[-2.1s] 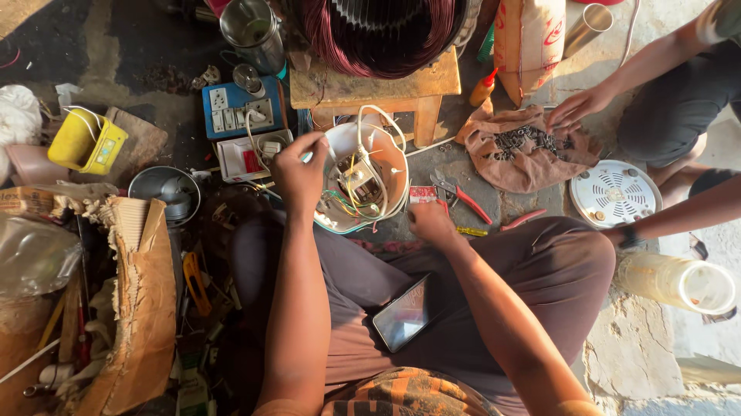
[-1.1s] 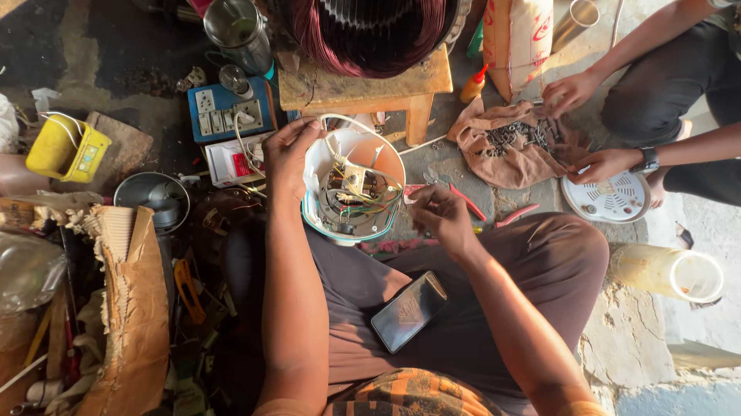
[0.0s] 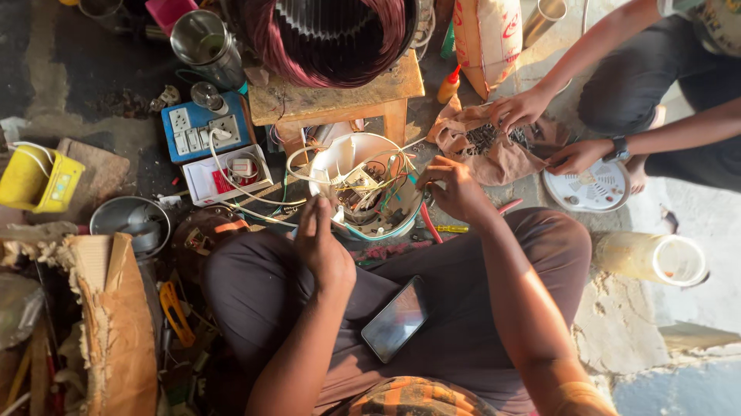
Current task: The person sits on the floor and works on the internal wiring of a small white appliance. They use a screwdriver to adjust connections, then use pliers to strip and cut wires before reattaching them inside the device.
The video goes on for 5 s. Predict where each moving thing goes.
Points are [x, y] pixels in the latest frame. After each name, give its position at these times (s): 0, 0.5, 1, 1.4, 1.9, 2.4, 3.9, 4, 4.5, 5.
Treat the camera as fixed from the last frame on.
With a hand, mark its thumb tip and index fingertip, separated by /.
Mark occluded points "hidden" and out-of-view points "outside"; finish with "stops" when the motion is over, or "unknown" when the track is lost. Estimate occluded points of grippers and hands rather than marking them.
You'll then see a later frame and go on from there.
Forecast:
white and teal appliance body: [365, 187] [367, 200] [362, 209] [369, 210] [366, 209] [391, 249] stops
left hand: [324, 203]/[324, 194] [351, 159]/[348, 151] [394, 163]/[395, 158] [384, 151]/[387, 147] [355, 140]/[349, 135] [345, 205]/[342, 197] [397, 232]/[394, 222] [401, 231]/[399, 221] [391, 226]/[388, 217] [392, 228]/[390, 218]
right hand: [430, 187]/[420, 186] [422, 175]/[407, 168] [401, 235]/[383, 234] [415, 180]/[395, 167] [401, 217]/[402, 220] [410, 225]/[395, 216] [422, 241]/[428, 234] [428, 242]/[428, 229] [431, 223]/[434, 215] [422, 230]/[418, 224]

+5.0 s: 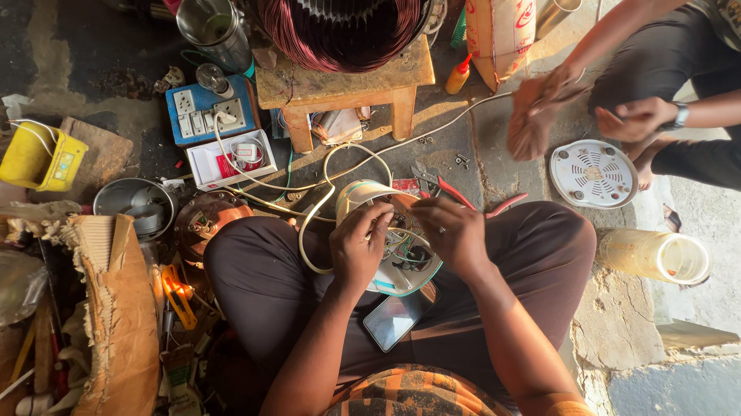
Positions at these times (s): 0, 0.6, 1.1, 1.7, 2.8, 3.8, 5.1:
white and teal appliance body: [389, 237] [386, 237] [384, 239] [383, 236] [382, 232] [388, 241] [374, 234]
left hand: [388, 215]/[387, 205] [390, 216]/[388, 206] [387, 217]/[385, 206] [372, 213]/[370, 201] [357, 218]/[353, 207] [397, 242]/[397, 236] [416, 264]/[416, 261]
right hand: [418, 219]/[415, 213] [407, 213]/[399, 200] [407, 214]/[401, 210] [394, 200]/[396, 204] [390, 193]/[374, 195] [404, 217]/[396, 207] [395, 208]/[395, 203]

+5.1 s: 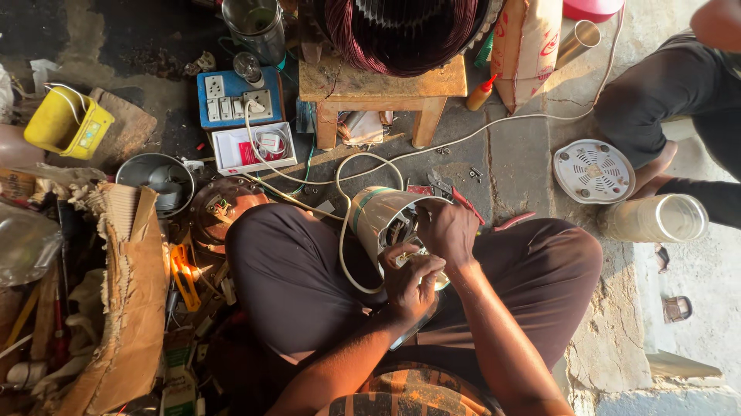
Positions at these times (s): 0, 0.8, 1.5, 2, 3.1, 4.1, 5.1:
white and teal appliance body: [397, 232] [400, 234] [405, 235] [405, 236] [408, 238] [423, 219] [423, 220]
left hand: [437, 265]/[439, 261] [432, 264]/[432, 259] [428, 262]/[428, 259] [428, 261]/[428, 257] [386, 251]/[382, 244] [413, 244]/[411, 234] [410, 249]/[399, 232]
right hand: [418, 210]/[418, 205] [428, 211]/[420, 204] [429, 219]/[417, 203] [434, 218]/[416, 204] [449, 225]/[446, 210] [426, 251]/[429, 232] [421, 255]/[421, 244]

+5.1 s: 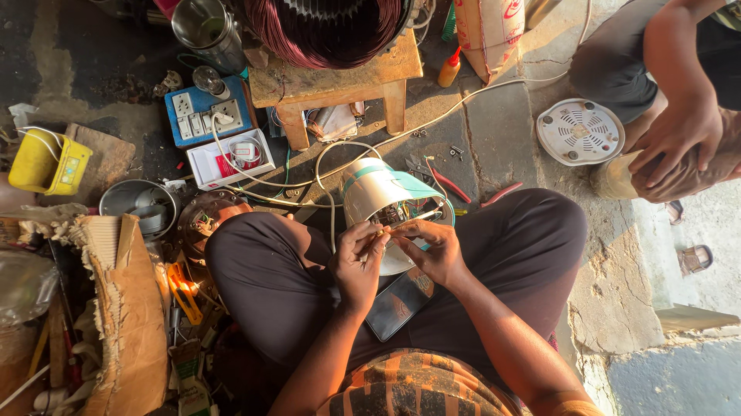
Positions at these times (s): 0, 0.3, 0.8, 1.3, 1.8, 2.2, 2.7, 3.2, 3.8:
left hand: [383, 239]/[370, 223] [393, 243]/[385, 232] [391, 243]/[383, 227] [367, 238]/[359, 226] [364, 238]/[355, 227] [364, 238]/[356, 227] [364, 235]/[356, 224] [383, 238]/[378, 228] [355, 237]/[348, 228]
right hand: [397, 243]/[395, 232] [398, 244]/[397, 235] [396, 244]/[397, 236] [382, 249]/[386, 225] [371, 243]/[370, 210] [370, 243]/[369, 207] [375, 262]/[376, 211] [393, 242]/[395, 226] [393, 233]/[402, 219]

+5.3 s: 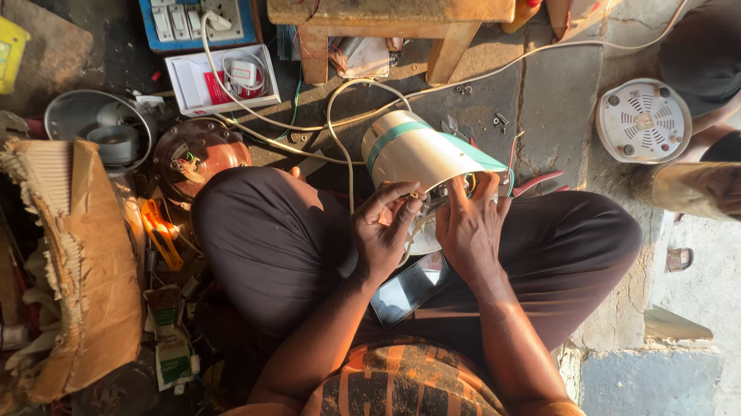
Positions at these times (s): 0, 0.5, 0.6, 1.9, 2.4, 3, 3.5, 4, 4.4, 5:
white and teal appliance body: [428, 168] [426, 171] [427, 172] [446, 186] [453, 178] [464, 179] [459, 180] stops
left hand: [419, 205]/[418, 187] [429, 207]/[429, 190] [430, 208]/[430, 190] [461, 125]/[468, 103] [485, 127]/[490, 117] [469, 122]/[473, 112] [471, 127]/[476, 119] stops
right hand: [449, 206]/[450, 167] [446, 197]/[446, 166] [448, 200]/[449, 169] [450, 179]/[466, 161] [458, 176]/[471, 161] [461, 180]/[472, 165] [460, 181]/[471, 170] [459, 185]/[472, 172] [454, 178]/[465, 169] [462, 178]/[471, 175]

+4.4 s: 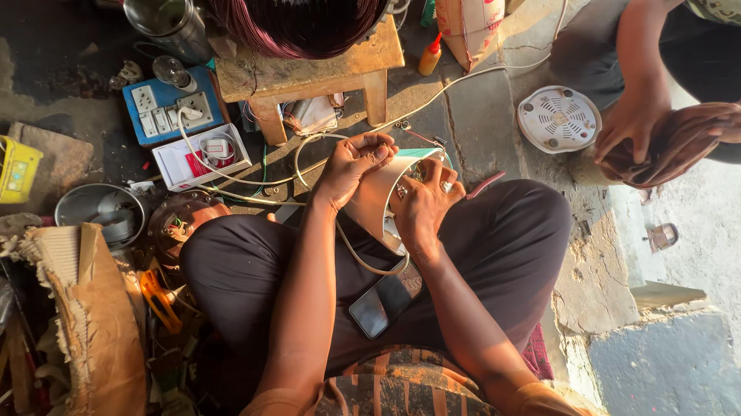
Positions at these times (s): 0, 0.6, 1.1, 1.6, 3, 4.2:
left hand: [384, 150]/[390, 142] [386, 150]/[391, 142] [383, 151]/[388, 142] [383, 148]/[390, 139] [373, 150]/[379, 142] [356, 123]/[357, 115]
right hand: [392, 193]/[398, 184] [397, 192]/[404, 188] [396, 195]/[401, 180] [396, 194]/[402, 180] [433, 185]/[431, 182] [421, 176]/[439, 160]

